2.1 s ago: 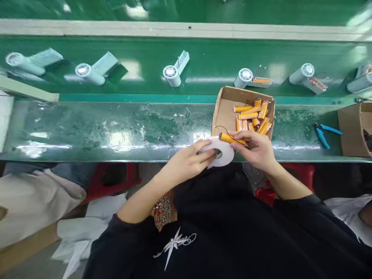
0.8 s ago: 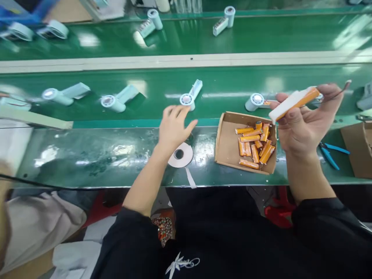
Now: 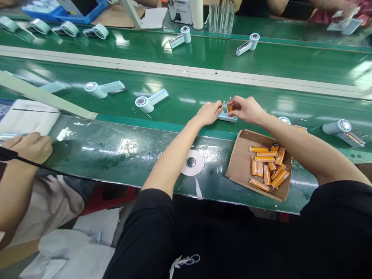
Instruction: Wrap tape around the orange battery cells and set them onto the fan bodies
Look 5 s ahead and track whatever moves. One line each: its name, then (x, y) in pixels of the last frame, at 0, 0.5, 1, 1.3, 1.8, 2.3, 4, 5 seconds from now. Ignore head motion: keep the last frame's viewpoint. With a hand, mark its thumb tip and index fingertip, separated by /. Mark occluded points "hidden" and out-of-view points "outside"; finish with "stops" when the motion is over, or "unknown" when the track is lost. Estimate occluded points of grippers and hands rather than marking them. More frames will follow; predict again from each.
white tape roll: (192, 162) (192, 162) (192, 166) (192, 163) (214, 182) (214, 183) (190, 162) (190, 162)
orange battery cell: (230, 109) (229, 119) (295, 138) stops
orange battery cell: hidden hidden hidden hidden (270, 189) (262, 193) (252, 108) (200, 116)
light blue fan body: (221, 115) (222, 119) (281, 134) stops
light blue fan body: (149, 102) (149, 102) (149, 102) (149, 102) (149, 102) (149, 102) (186, 114) (195, 113)
left hand: (221, 110)/(221, 110) (224, 105)/(227, 106) (196, 170)/(199, 158) (190, 173)/(194, 165) (203, 189)/(214, 186) (208, 190)/(216, 187) (189, 114)/(190, 114) (194, 105)/(193, 103)
right hand: (229, 115)/(227, 108) (228, 123)/(223, 118) unknown

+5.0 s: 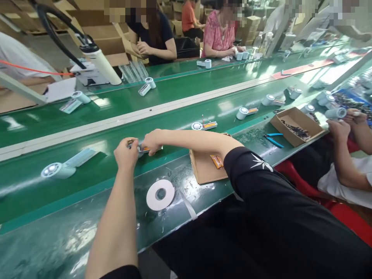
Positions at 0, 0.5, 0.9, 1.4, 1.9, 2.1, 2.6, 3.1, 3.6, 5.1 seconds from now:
white tape roll: (160, 195) (158, 192) (165, 193) (174, 194) (175, 196) (175, 195) (197, 212) (166, 189) (166, 189) (167, 194)
orange battery cell: (145, 148) (162, 146) stops
orange battery cell: hidden hidden hidden (213, 146) (196, 184) (196, 182) (239, 126) (220, 144) (188, 145) (159, 143)
light blue fan body: (138, 147) (150, 148) stops
light blue fan body: (65, 166) (65, 166) (65, 166) (65, 166) (65, 166) (65, 166) (65, 166) (65, 166) (127, 154) (149, 144)
left hand: (141, 141)/(140, 140) (168, 203)/(168, 194) unknown
right hand: (153, 150)/(148, 147) (209, 180)/(202, 173) (210, 228)/(208, 223) (210, 152)/(206, 143) (195, 198)/(189, 183) (193, 194)/(187, 182) (229, 140)/(220, 130) (211, 155)/(220, 134) (182, 159)/(180, 136) (196, 172)/(192, 171)

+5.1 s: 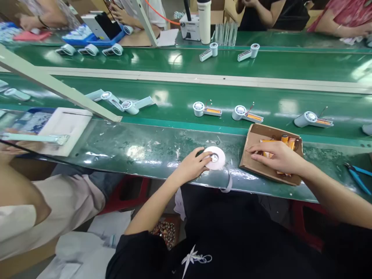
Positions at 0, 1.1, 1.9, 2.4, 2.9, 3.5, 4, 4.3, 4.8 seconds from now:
white tape roll: (214, 158) (210, 155) (224, 161) (234, 174) (226, 167) (226, 159) (203, 158) stops
orange battery cell: hidden hidden (263, 153) (273, 160) (247, 167) (254, 147) (276, 161) (285, 154) (274, 133)
light blue fan body: (135, 105) (135, 105) (135, 105) (135, 105) (135, 105) (135, 105) (135, 105) (135, 105) (198, 110)
left hand: (209, 167)/(212, 159) (207, 164)/(210, 159) (216, 170)/(222, 166) (225, 181)/(236, 177) (218, 177)/(233, 172) (241, 176)/(232, 163) (210, 168)/(207, 158) (189, 120)/(186, 116) (194, 115)/(194, 116)
right hand: (250, 156)/(243, 153) (262, 156)/(256, 148) (259, 154)/(257, 152) (276, 170)/(281, 160) (249, 177)/(244, 158) (248, 155)/(247, 138) (270, 169)/(290, 152) (278, 159)/(302, 149) (269, 140)/(281, 124)

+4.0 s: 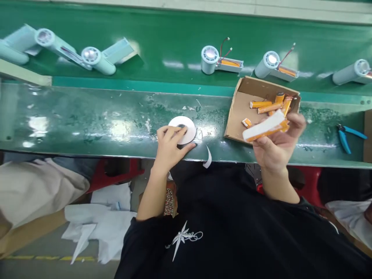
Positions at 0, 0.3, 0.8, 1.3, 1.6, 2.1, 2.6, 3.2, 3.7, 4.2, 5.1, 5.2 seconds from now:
white tape roll: (182, 130) (184, 130) (184, 130) (184, 130) (184, 130) (184, 130) (184, 130) (184, 130) (184, 131) (181, 139) (176, 134) (191, 135)
orange battery cell: (266, 128) (273, 113) (236, 50) (168, 42) (179, 52) (183, 47) (185, 66) (194, 71) (212, 68) stops
light blue fan body: (106, 57) (106, 57) (163, 59) (169, 69) (171, 67) (177, 66) (178, 66) (185, 67) (219, 66) stops
left hand: (192, 141)/(187, 130) (155, 79)/(150, 72) (164, 72)/(165, 73) (178, 58)/(178, 64) (181, 78)/(180, 79) (183, 71)/(183, 71) (186, 59)/(189, 59) (190, 53)/(190, 46) (183, 138)/(186, 131) (183, 152)/(182, 147) (184, 146)/(180, 141) (193, 148)/(193, 143)
right hand: (257, 139)/(286, 114) (269, 125)/(305, 108) (259, 98)/(283, 67) (178, 61)/(172, 45) (183, 66)/(181, 53) (187, 64)/(187, 54) (195, 76)/(193, 74) (200, 71)/(197, 66) (274, 129)/(267, 128) (215, 154)/(209, 143) (246, 125)/(247, 117) (246, 124)/(245, 117)

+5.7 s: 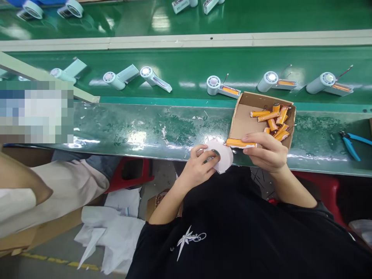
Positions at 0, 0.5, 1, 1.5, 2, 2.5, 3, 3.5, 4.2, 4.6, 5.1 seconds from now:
white tape roll: (219, 157) (202, 145) (201, 145) (201, 145) (201, 145) (201, 145) (203, 145) (217, 162) (210, 147) (205, 105) (205, 105)
orange battery cell: (241, 143) (237, 145) (217, 158) (214, 160) (209, 167) (214, 169) (234, 152) (234, 155) (318, 108) (284, 116) (264, 106)
light blue fan body: (153, 78) (153, 78) (153, 78) (153, 78) (153, 78) (153, 78) (153, 78) (153, 78) (153, 78) (190, 73) (206, 74)
left hand: (210, 163)/(219, 160) (213, 161)/(210, 144) (205, 156)/(208, 156) (199, 158)/(205, 159) (199, 161)/(206, 161) (214, 159)/(221, 157) (201, 158)/(209, 150) (210, 170)/(219, 171) (208, 162)/(218, 158) (198, 92)/(200, 87) (202, 87)/(206, 84)
right hand: (244, 149)/(240, 151) (239, 148)/(239, 154) (228, 167)/(223, 154) (218, 166)/(214, 159) (211, 181)/(207, 167) (216, 178)/(213, 179) (236, 160)/(235, 145) (234, 160)/(227, 149) (310, 115)/(335, 105) (277, 124)/(295, 112) (258, 128)/(270, 114)

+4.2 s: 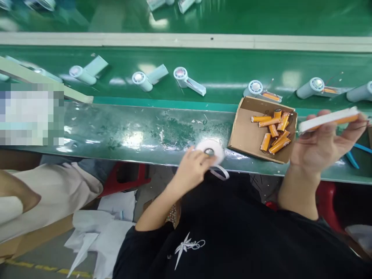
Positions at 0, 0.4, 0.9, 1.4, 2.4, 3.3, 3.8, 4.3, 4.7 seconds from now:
white tape roll: (210, 152) (205, 108) (205, 108) (205, 108) (205, 108) (203, 121) (195, 128) (203, 138) (215, 155)
orange battery cell: (330, 121) (294, 127) (278, 115) (216, 63) hidden (245, 85) stops
orange battery cell: hidden hidden hidden hidden hidden (263, 119) (263, 119) (254, 114) (240, 143)
light blue fan body: (187, 80) (190, 77) (207, 78) (210, 80) (217, 81) (232, 79) stops
left hand: (208, 168)/(218, 163) (197, 94)/(199, 89) (202, 88)/(205, 85) (211, 76)/(212, 76) (217, 71)/(221, 71) (205, 136)/(203, 125) (200, 141)/(199, 131) (204, 152)/(205, 143) (215, 169)/(219, 160)
right hand: (316, 124)/(343, 115) (280, 131)/(299, 119) (261, 136)/(274, 122) (217, 77)/(216, 66) unknown

